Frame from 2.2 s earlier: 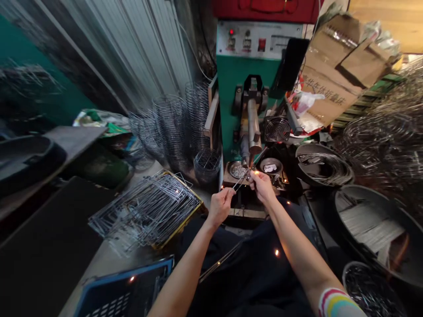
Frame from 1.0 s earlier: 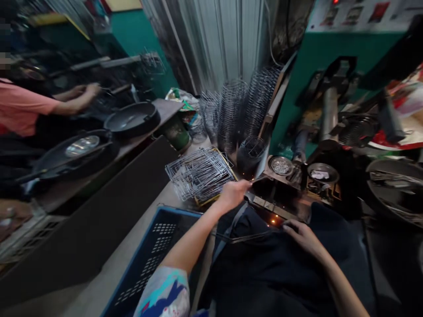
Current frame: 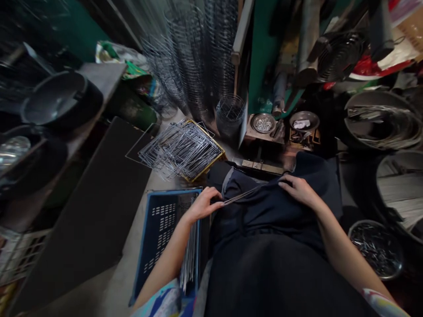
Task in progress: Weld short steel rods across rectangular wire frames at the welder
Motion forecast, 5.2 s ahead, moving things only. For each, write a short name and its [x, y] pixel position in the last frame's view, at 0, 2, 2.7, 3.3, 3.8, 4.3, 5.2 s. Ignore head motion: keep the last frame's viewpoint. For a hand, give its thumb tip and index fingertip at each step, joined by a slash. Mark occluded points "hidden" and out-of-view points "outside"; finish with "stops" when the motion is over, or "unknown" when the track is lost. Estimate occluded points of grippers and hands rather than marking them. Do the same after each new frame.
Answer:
rectangular wire frame: [243, 195] [271, 196] [284, 177] [273, 174] [270, 176] [286, 178] [291, 169]
short steel rod: hidden hidden [350, 171] [321, 177] [317, 176] [277, 175] [291, 167]
left hand: [220, 201]/[218, 198] [251, 219]/[236, 197] [242, 201]/[231, 183] [239, 205]/[228, 184] [240, 206]/[227, 186] [247, 206]/[234, 185] [249, 204]/[234, 182]
right hand: [281, 183]/[277, 182] [422, 205]/outside [346, 230]/[354, 186] [317, 215]/[317, 181] [313, 212]/[312, 181] [279, 226]/[272, 189] [294, 216]/[288, 184]

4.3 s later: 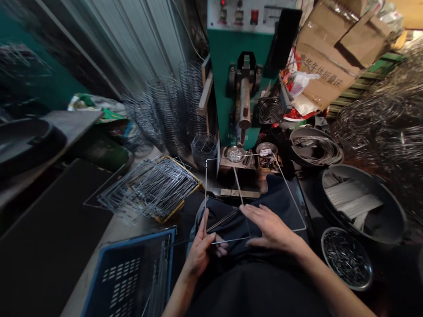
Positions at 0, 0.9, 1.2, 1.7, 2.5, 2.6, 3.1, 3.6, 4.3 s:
rectangular wire frame: [251, 197] [252, 189] [253, 189] [252, 187] [248, 186] [248, 186] [250, 151] [237, 127] [235, 124]
short steel rod: [241, 195] [250, 187] [251, 187] [251, 187] [244, 185] [245, 186] [249, 152] [237, 125] [233, 122]
left hand: [217, 232]/[206, 214] [217, 228]/[205, 210] [217, 229]/[205, 210] [217, 227]/[205, 209] [211, 218]/[201, 198] [212, 219]/[202, 200] [223, 175]/[213, 163] [214, 147]/[205, 138] [211, 145]/[202, 137]
right hand: [249, 247]/[238, 209] [261, 233]/[250, 202] [262, 232]/[250, 202] [262, 230]/[251, 201] [247, 232]/[236, 202] [248, 232]/[239, 203] [252, 180]/[252, 166] [248, 149]/[248, 141] [244, 144]/[246, 137]

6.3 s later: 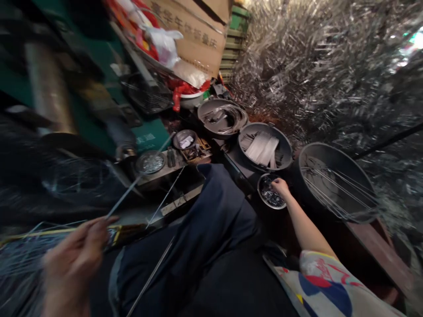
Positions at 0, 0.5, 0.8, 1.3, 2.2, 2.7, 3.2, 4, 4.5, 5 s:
rectangular wire frame: [145, 189] [110, 197] [103, 190] [63, 192] [38, 187] [32, 192] [42, 191] [65, 179] [23, 214] hidden
small metal pin: hidden [242, 182] [166, 177] [127, 174] [115, 169] [111, 170] [115, 170] [123, 158] hidden hidden
left hand: [114, 217]/[119, 214] [117, 211]/[131, 209] [118, 213]/[133, 210] [103, 217]/[121, 211] [93, 214]/[113, 206] [91, 212]/[111, 204] [92, 209]/[111, 202] [88, 193]/[106, 191] [85, 216]/[103, 212] outside
right hand: [273, 184]/[272, 183] [238, 183]/[241, 183] [164, 175]/[174, 179] [123, 177]/[138, 179] [111, 172]/[130, 173] [108, 171]/[126, 172] [111, 168]/[130, 171] [121, 157]/[131, 165] [155, 218]/[169, 216] [168, 230]/[174, 228]

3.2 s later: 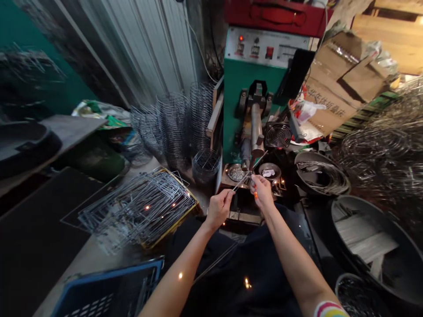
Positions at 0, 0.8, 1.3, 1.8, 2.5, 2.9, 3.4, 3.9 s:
rectangular wire frame: [247, 176] [250, 173] [237, 182] [72, 213] [97, 210] [109, 207] [112, 214] [119, 214]
left hand: [233, 191]/[237, 192] [234, 181]/[237, 183] [226, 192]/[228, 195] [56, 239]/[76, 232] [113, 222]/[97, 221] [136, 218]/[134, 212] [141, 235]/[142, 229] [172, 254]/[173, 250]
right hand: [252, 174]/[254, 180] [256, 169]/[256, 176] [248, 223]/[251, 229] [242, 238]/[242, 239] [241, 243]/[243, 244] [243, 242]/[244, 243] [242, 243]/[245, 243] [250, 241]/[249, 239]

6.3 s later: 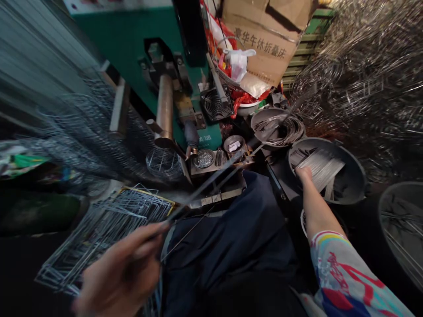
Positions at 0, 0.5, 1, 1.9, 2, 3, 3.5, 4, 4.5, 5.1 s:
rectangular wire frame: hidden [226, 230] [207, 220] [205, 230] [205, 230] [215, 224] [211, 223] [207, 218] [205, 212] [181, 171]
short steel rod: hidden hidden [289, 173] [219, 219] [219, 218] [223, 212] [211, 217] [208, 215] [205, 210] [189, 173]

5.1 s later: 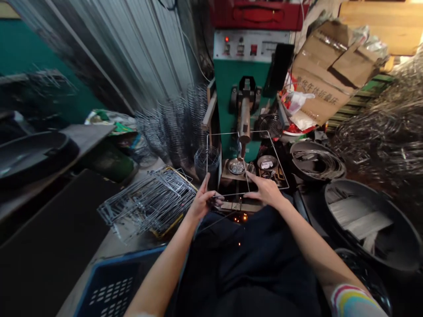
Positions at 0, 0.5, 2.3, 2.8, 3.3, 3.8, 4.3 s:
rectangular wire frame: [245, 163] [237, 140] hidden [249, 192] [244, 195] [239, 198] [241, 184]
short steel rod: [245, 167] [235, 138] hidden hidden hidden hidden hidden
small metal pin: hidden hidden hidden hidden hidden [344, 252] [262, 183]
left hand: [216, 193]/[207, 177] [212, 161]/[205, 151] unknown
right hand: [246, 195]/[246, 172] [245, 160]/[247, 146] [357, 243]/[352, 241] [350, 265]/[350, 265] [351, 264]/[348, 259] [342, 250]/[337, 247] [265, 181]/[264, 186]

